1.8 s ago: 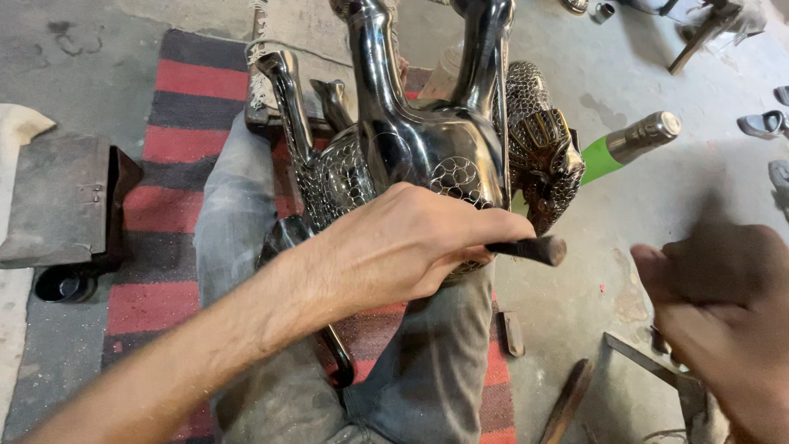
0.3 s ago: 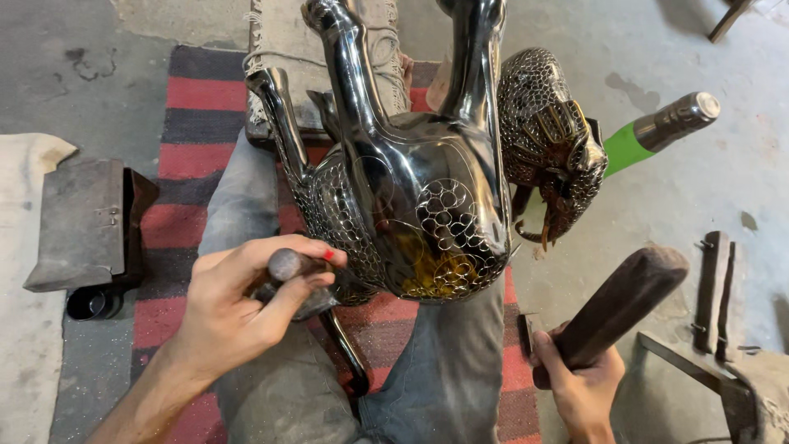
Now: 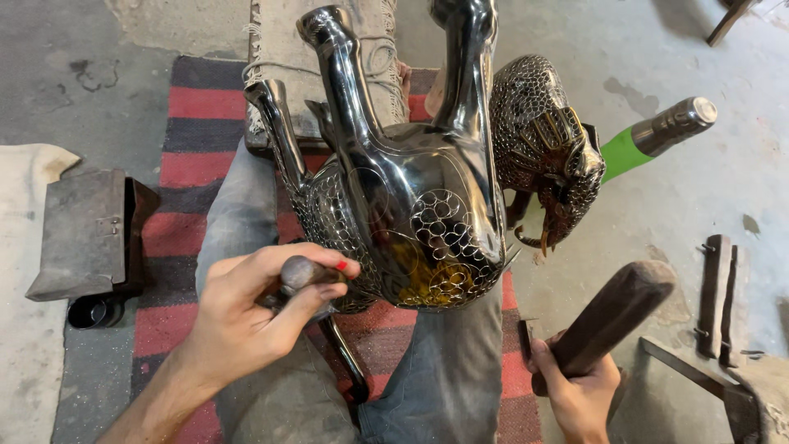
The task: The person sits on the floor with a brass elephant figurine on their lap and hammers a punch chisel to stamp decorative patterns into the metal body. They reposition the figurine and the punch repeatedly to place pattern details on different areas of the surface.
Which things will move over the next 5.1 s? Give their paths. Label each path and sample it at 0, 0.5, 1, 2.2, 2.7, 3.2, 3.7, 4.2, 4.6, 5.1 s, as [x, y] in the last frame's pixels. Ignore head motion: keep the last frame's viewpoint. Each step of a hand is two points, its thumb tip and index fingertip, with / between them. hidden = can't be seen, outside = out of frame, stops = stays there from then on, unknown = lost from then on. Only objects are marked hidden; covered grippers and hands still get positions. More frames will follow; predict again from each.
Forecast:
metal punch chisel with red band: [308, 273] [284, 309] [298, 321] [569, 389] [567, 351] [532, 283] [512, 247] [536, 247] [554, 285] [552, 350]
dark wooden mallet stick: [607, 321] hidden hidden [681, 441] [681, 387] [669, 288] [707, 161] [652, 209] [685, 278] [685, 421]
left hand: [317, 292]/[321, 265] [300, 322]/[299, 293] [316, 330]/[317, 303] [480, 373]/[531, 386] [520, 320]/[522, 320] [486, 292]/[524, 260] [491, 275]/[502, 230] [494, 268]/[536, 219] [467, 271]/[555, 265] [505, 322]/[525, 325]
right hand: [539, 346]/[550, 346] [478, 350]/[488, 335] [458, 336]/[458, 320] [593, 357]/[620, 358] [615, 340]/[650, 351] [681, 307]/[700, 303] [702, 282]/[698, 273] [675, 273]/[705, 260] [639, 298]/[671, 305] [566, 334]/[594, 353]

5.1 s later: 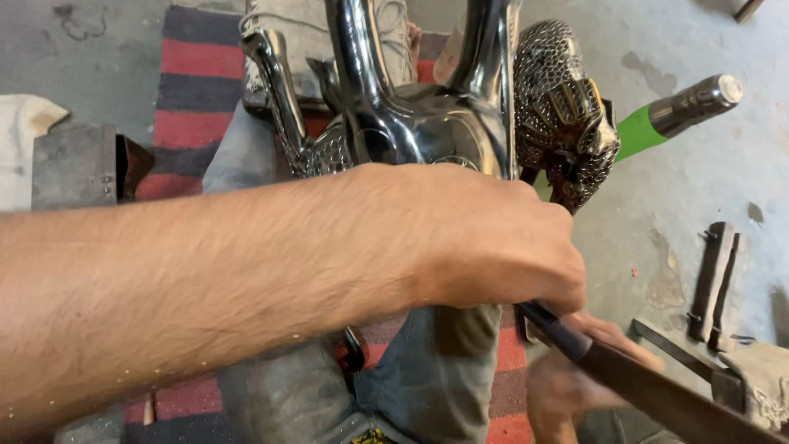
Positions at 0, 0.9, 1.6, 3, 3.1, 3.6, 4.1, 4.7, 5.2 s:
metal punch chisel with red band: [551, 328] [555, 348] [575, 319] [511, 196] [518, 209] [561, 277] [549, 332] [521, 213] [526, 211]
dark wooden mallet stick: [672, 401] [635, 410] [674, 380] [689, 107] [577, 161] [690, 327] [647, 395] [722, 242] [736, 163]
left hand: [505, 299]/[525, 303] [486, 317]/[524, 323] [517, 287]/[533, 280] [483, 232]/[504, 179] [500, 233]/[536, 187] [480, 243]/[575, 255] [508, 302]/[531, 308] [499, 237]/[525, 177] [490, 236]/[523, 179]
right hand: [562, 313]/[589, 333] [572, 343]/[586, 349] [572, 314]/[617, 331] [660, 205]/[687, 206] [652, 221]/[679, 225] [586, 290]/[604, 296] [554, 316]/[577, 325] [628, 271]/[639, 271] [657, 223]/[674, 250]

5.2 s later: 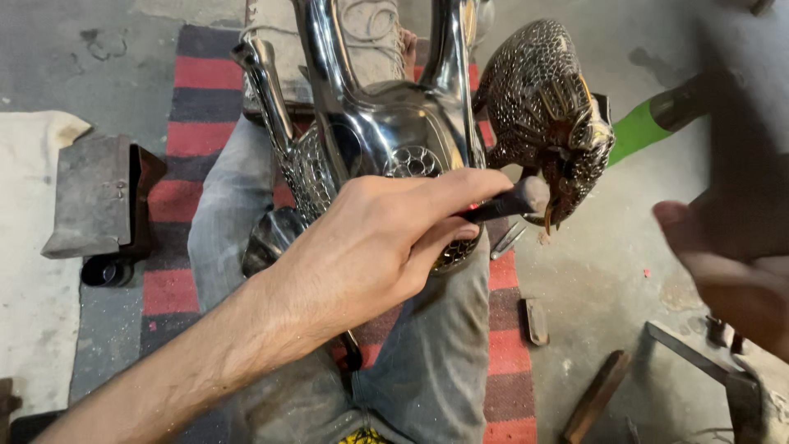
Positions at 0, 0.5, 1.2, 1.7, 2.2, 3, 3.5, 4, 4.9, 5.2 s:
metal punch chisel with red band: [505, 203] [518, 222] [550, 268] [320, 126] [378, 170] [262, 199] [497, 263] [578, 328] [600, 345] [596, 351]
dark wooden mallet stick: [743, 154] [686, 144] [690, 318] [609, 300] [617, 288] [638, 259] [695, 301] outside [779, 404] outside
left hand: [472, 230]/[501, 172] [479, 250]/[525, 199] [470, 248]/[554, 256] [366, 166]/[355, 95] [382, 216]/[389, 154] [297, 221]/[274, 176] [463, 296]/[489, 245] [500, 268]/[570, 286] [552, 309]/[567, 317] [571, 313]/[582, 318]
right hand: [663, 219]/[682, 247] [631, 246]/[660, 244] [575, 289]/[586, 303] [529, 336]/[544, 337] [535, 329]/[547, 327] [524, 307]/[541, 303] [571, 327]/[592, 319] [676, 328]/[691, 337] [616, 314]/[639, 320] [622, 333]/[666, 345]

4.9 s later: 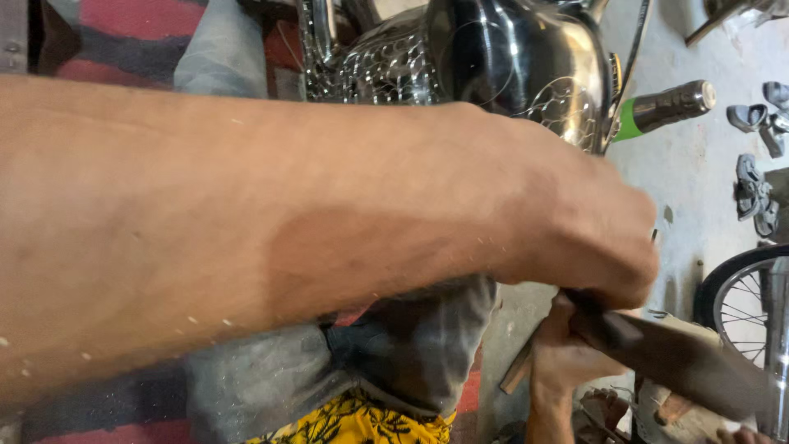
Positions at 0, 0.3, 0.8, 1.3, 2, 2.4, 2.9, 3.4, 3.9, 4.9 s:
metal punch chisel with red band: [598, 314] [595, 319] [576, 332] [590, 296] [518, 214] [450, 191] [491, 196] [546, 202] [542, 213] [402, 195]
dark wooden mallet stick: [684, 364] [677, 396] [643, 398] [660, 342] [660, 213] [590, 157] [515, 156] outside [767, 256] [425, 149]
left hand: [559, 280]/[565, 287] [578, 284]/[581, 289] [578, 283]/[577, 285] [544, 263]/[547, 264] [463, 217]/[504, 188] [446, 206]/[461, 180] [443, 188]/[426, 159] [496, 213]/[566, 181] [469, 196]/[563, 187] [449, 193]/[424, 184]
right hand: [569, 287]/[587, 294] [568, 303]/[602, 315] [569, 301]/[590, 316] [622, 297]/[654, 311] [689, 242]/[733, 218] [700, 183]/[721, 163] [700, 152]/[708, 128] [637, 238]/[673, 229] [664, 238]/[696, 237] [684, 131]/[658, 77]

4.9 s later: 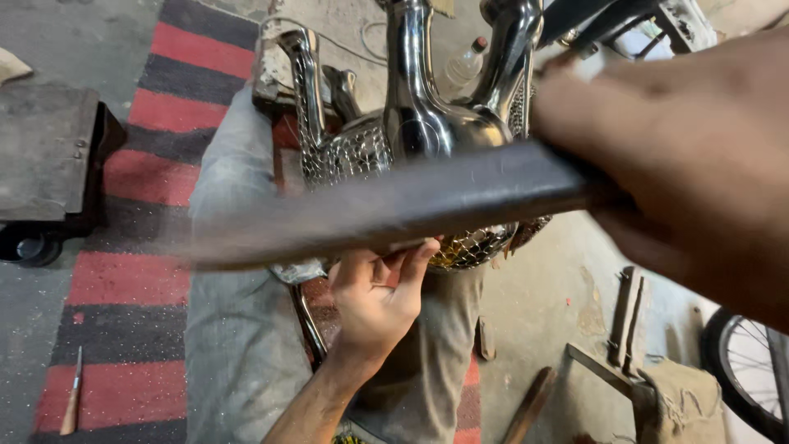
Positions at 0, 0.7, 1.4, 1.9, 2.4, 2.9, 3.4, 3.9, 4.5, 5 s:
metal punch chisel with red band: [388, 248] [381, 251] hidden hidden [519, 240] [530, 247] [474, 232] [425, 219] [395, 233] [428, 223]
dark wooden mallet stick: [401, 207] [387, 204] [420, 213] [502, 203] [689, 229] [613, 251] [535, 182] [400, 157] [433, 178] [431, 212]
left hand: [429, 245]/[407, 238] [423, 248]/[386, 225] [434, 248]/[417, 221] [443, 243]/[449, 195] [477, 246]/[530, 219] [474, 243]/[535, 229] [462, 242]/[472, 210] [437, 231]/[427, 211] [430, 234]/[400, 224] [423, 228]/[397, 235]
right hand: [600, 185]/[570, 147] [576, 193]/[553, 153] [579, 191]/[569, 163] [650, 258]/[648, 228] [616, 282]/[640, 287] [619, 268]/[641, 252] [670, 214]/[675, 173] [614, 211]/[629, 175] [624, 241]/[619, 184] [599, 198]/[593, 167]

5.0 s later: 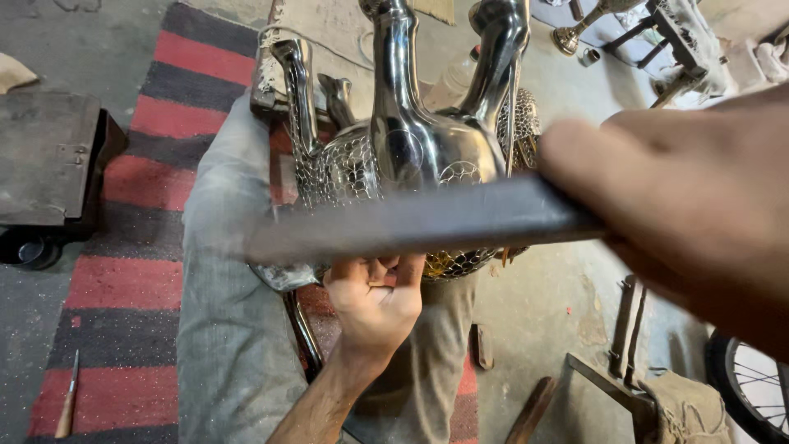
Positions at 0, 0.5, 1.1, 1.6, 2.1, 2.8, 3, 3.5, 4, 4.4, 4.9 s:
metal punch chisel with red band: [423, 230] [461, 219] [510, 212] [533, 258] [522, 229] [458, 223] [442, 222] [401, 226] [437, 228] [468, 229] [511, 232]
dark wooden mallet stick: [425, 220] [483, 165] [718, 211] [692, 339] [693, 244] [488, 188] [486, 179] [379, 105] [468, 180] [540, 211] [680, 277]
left hand: [418, 235]/[392, 242] [450, 247]/[453, 210] [491, 236]/[527, 180] [483, 257]/[550, 243] [481, 244]/[532, 212] [443, 239]/[445, 211] [444, 241]/[437, 219] [436, 232]/[406, 211] [448, 236]/[455, 206] [467, 250]/[483, 225] [480, 246]/[531, 206]
right hand: [593, 207]/[586, 175] [636, 230]/[655, 188] [610, 286]/[624, 285] [627, 301]/[639, 303] [618, 266]/[637, 258] [674, 204]/[643, 180] [663, 198]/[632, 173] [642, 189]/[619, 170] [635, 211]/[640, 191] [621, 252]/[638, 236] [612, 260]/[632, 269]

